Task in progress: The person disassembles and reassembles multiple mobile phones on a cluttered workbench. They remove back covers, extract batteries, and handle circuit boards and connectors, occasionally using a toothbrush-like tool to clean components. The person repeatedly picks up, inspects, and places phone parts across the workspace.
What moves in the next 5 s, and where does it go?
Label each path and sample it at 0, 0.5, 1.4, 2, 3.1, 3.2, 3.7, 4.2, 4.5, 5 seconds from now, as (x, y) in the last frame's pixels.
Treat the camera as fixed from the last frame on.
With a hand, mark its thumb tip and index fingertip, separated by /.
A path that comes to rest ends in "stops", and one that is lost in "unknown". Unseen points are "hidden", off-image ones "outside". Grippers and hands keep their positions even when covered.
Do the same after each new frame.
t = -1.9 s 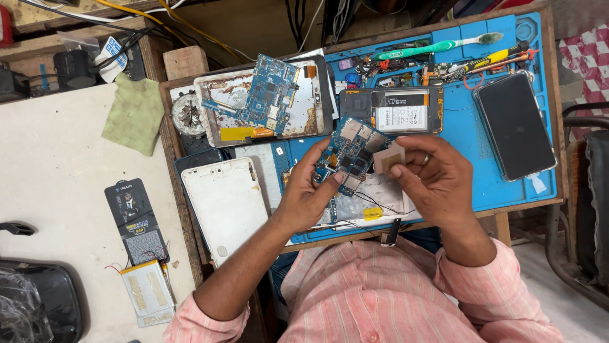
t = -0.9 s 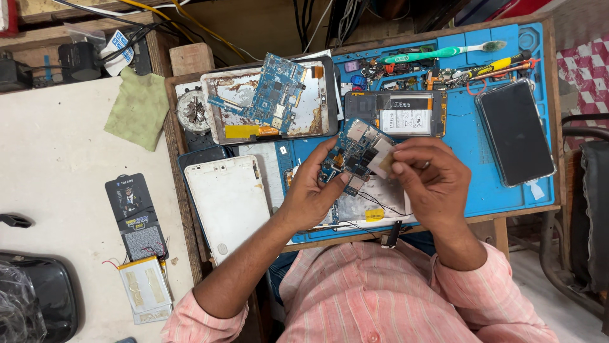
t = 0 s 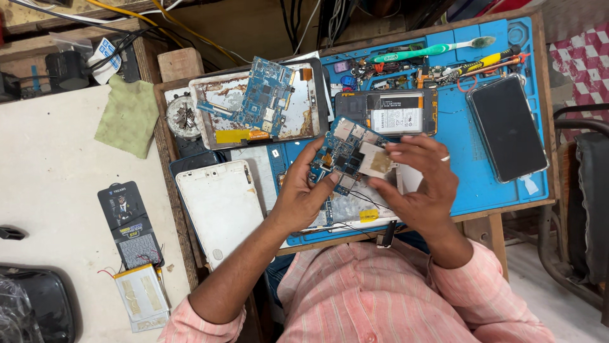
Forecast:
small metal shield cover: (376, 161) (358, 160) (359, 162) (356, 161) (428, 158) (413, 159) (370, 167) (356, 166) (352, 166) (349, 162)
right hand: (368, 179)/(395, 155) (350, 182)/(370, 162) (348, 188)/(366, 172) (345, 188)/(363, 167) (430, 162)/(427, 140) (418, 162)/(423, 135) (381, 165)/(383, 152) (368, 166)/(368, 151) (363, 167)/(367, 157) (350, 183)/(357, 152)

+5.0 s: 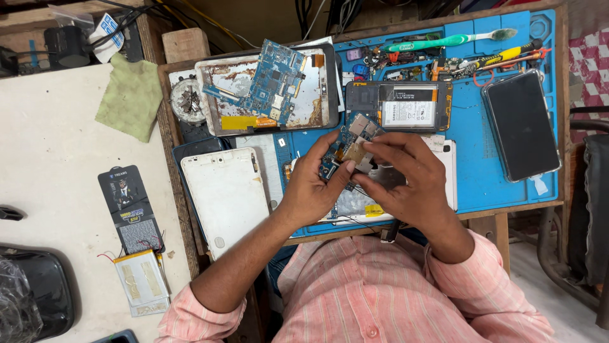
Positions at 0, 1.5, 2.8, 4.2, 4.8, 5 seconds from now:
small metal shield cover: (358, 154) (361, 152) (401, 138) (422, 142) (408, 142) (408, 142)
right hand: (358, 176)/(368, 145) (360, 169)/(369, 144) (421, 150)/(409, 133) (426, 145)/(431, 129) (416, 138)/(426, 126) (406, 144)/(416, 137)

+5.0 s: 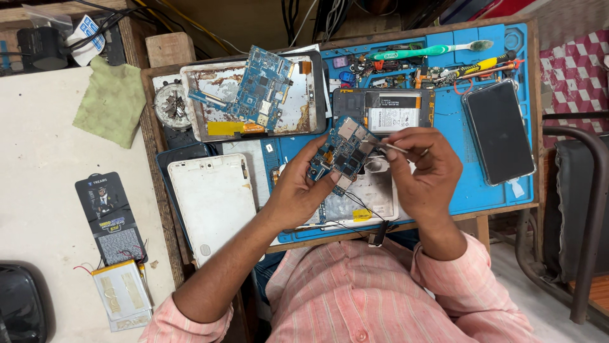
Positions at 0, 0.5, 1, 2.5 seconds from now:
small metal shield cover: (393, 148) (366, 152) (362, 152) (354, 157)
right hand: (392, 149)/(401, 143) (374, 157)/(385, 155) (370, 156)/(381, 154) (353, 167)/(363, 162)

